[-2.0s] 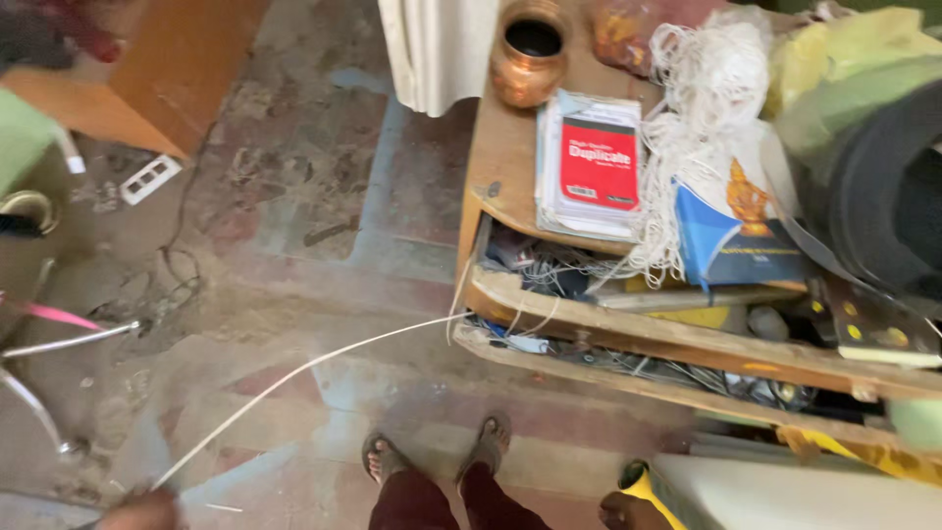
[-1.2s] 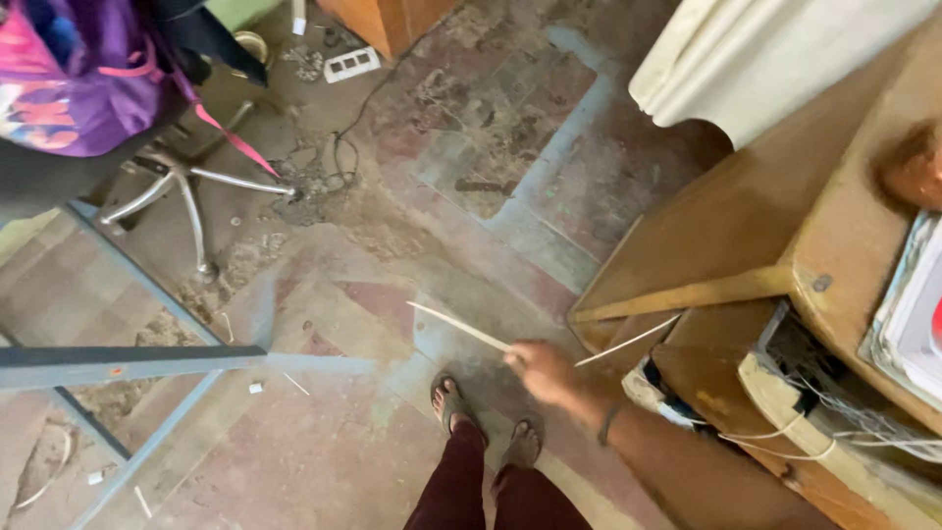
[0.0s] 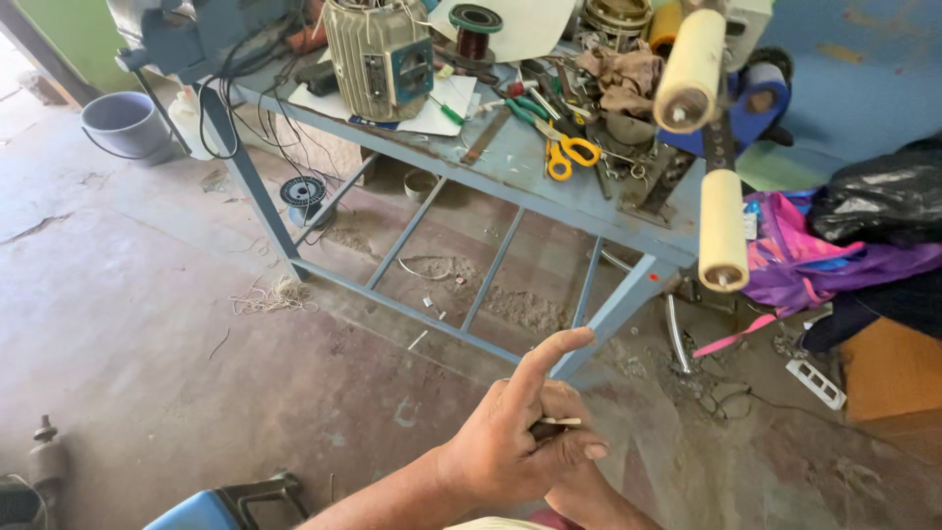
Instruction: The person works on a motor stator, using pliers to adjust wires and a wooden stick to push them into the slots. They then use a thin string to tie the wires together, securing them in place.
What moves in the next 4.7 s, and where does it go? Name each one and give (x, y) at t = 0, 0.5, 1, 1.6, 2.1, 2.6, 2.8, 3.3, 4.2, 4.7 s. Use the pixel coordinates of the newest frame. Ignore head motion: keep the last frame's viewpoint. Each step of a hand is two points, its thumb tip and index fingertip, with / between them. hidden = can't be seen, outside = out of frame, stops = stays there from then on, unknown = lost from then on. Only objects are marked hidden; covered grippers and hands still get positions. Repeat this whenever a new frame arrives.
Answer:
long white insulation sleeve: (559, 423) (507, 100) (561, 59) outside outside (490, 24) (487, 30) (484, 34) outside outside
yellow-handled scissors: (562, 147) (562, 147) (562, 147) (562, 147) (557, 141) (593, 252) (539, 292) (495, 168) (476, 118) (455, 36)
short white sleeve piece: hidden hidden hidden hidden hidden hidden hidden hidden (445, 200) (441, 127)
left hand: (592, 450)/(568, 336) outside unknown
right hand: (514, 436)/(523, 414) (519, 237)/(512, 244) (568, 65)/(568, 76) (563, 215)/(581, 216) (570, 140)/(574, 143) (600, 305)/(623, 282) (558, 334)/(549, 338) (505, 263)/(505, 264) (495, 262)/(515, 239) (522, 250)/(535, 231)

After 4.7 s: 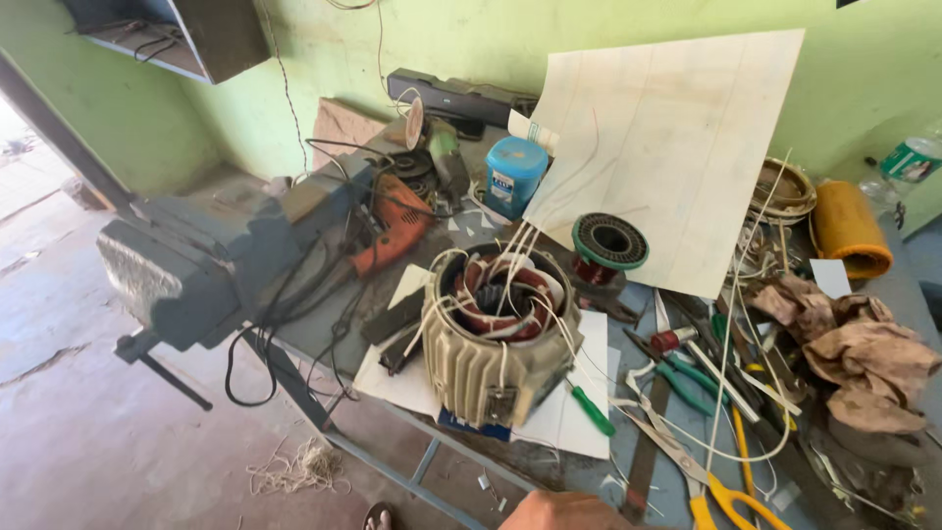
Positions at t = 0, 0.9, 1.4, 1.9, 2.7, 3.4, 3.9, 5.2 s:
short white sleeve piece: (600, 477) (676, 290) (634, 303) (600, 283) (555, 258) (557, 278) (556, 277) (548, 285)
left hand: outside (551, 295)/(530, 300) (553, 313)/(548, 322) (534, 292)/(550, 225) (502, 303)/(519, 291) (504, 310)/(525, 250) (506, 314)/(526, 235) (505, 315)/(517, 243)
right hand: (653, 523)/(663, 481) (640, 300)/(645, 281) (612, 307)/(603, 295) (573, 294)/(578, 293) (531, 274)/(539, 277) (526, 284)/(535, 305) (526, 272)/(543, 312) (514, 291)/(524, 302)

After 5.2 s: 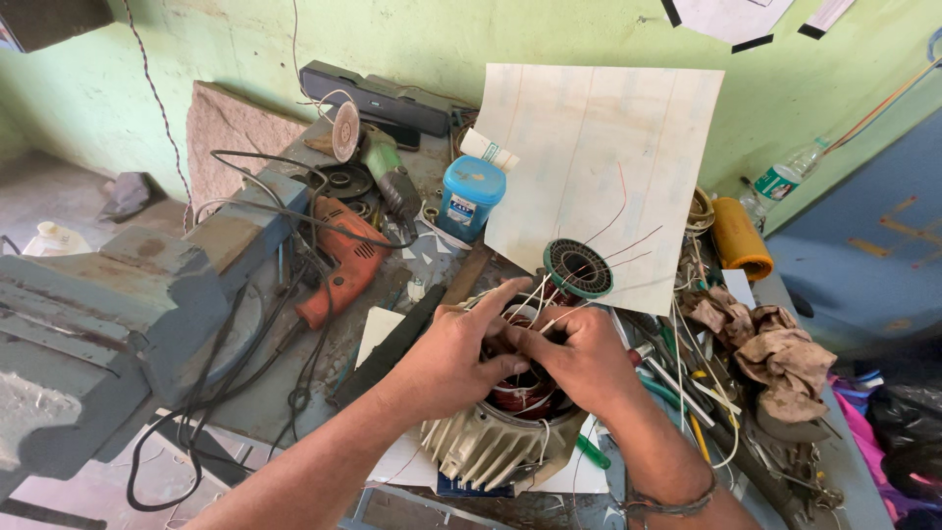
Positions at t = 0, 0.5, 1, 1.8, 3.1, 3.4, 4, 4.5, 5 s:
left hand: (518, 366)/(525, 289) (542, 349)/(538, 338) (529, 376)/(502, 356) (514, 361)/(518, 353) (481, 352)/(487, 351) (474, 357)/(478, 352) (468, 368)/(472, 350) (477, 373)/(478, 348) (492, 381)/(484, 357)
right hand: (516, 335)/(522, 343) (562, 304)/(567, 313) (552, 301)/(561, 311) (593, 495)/(597, 485) (564, 356)/(562, 342) (560, 377)/(566, 356) (569, 390)/(574, 362) (584, 389)/(587, 372) (584, 398)/(581, 379)

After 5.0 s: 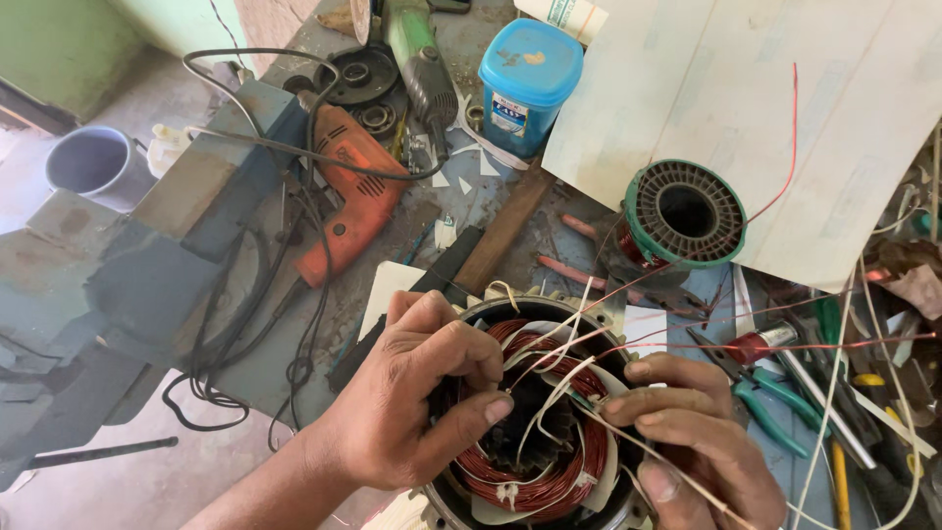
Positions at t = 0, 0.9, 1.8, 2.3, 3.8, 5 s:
left hand: (498, 411)/(489, 375) (508, 404)/(505, 365) (523, 404)/(518, 360) (530, 398)/(524, 356) (540, 435)/(557, 396) (549, 434)/(555, 423)
right hand: (641, 458)/(645, 420) (586, 520)/(556, 429) outside/(659, 382) (629, 508)/(654, 398) (629, 458)/(636, 446) (579, 421)/(586, 408)

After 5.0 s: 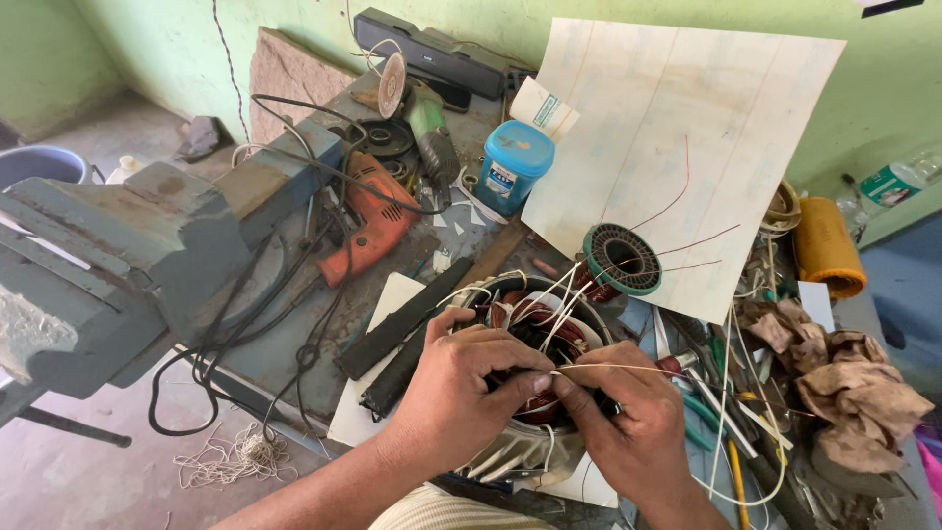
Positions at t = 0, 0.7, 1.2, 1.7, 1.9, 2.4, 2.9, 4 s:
left hand: (543, 383)/(546, 375) (551, 396)/(550, 385) (562, 416)/(567, 411) (565, 428)/(568, 416) (568, 433)/(568, 425) (569, 434)/(567, 424) (566, 434)/(565, 425) (572, 436)/(577, 432)
right hand: (558, 384)/(565, 371) (594, 410)/(571, 391) (617, 442)/(594, 400) (617, 453)/(624, 427) (639, 457)/(643, 442) (626, 436)/(630, 431) (626, 457)/(624, 428) (597, 325)/(603, 285)

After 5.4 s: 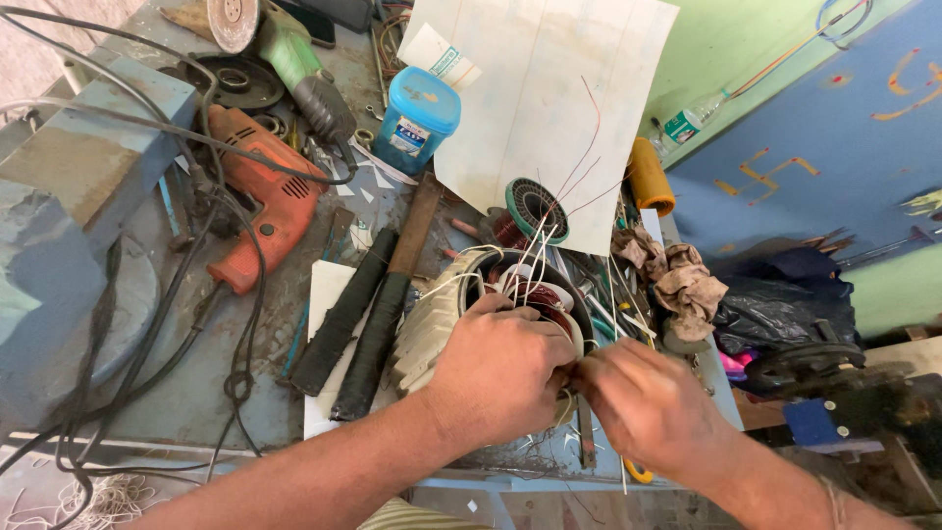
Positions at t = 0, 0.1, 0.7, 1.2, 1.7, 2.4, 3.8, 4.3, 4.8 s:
right hand: (593, 394)/(586, 368) (590, 401)/(585, 377) (584, 381)/(591, 390) (592, 401)/(588, 373) (589, 390)/(597, 380) (605, 369)/(611, 367) (592, 387)/(602, 402) (590, 387)/(598, 403) (581, 386)/(595, 413)

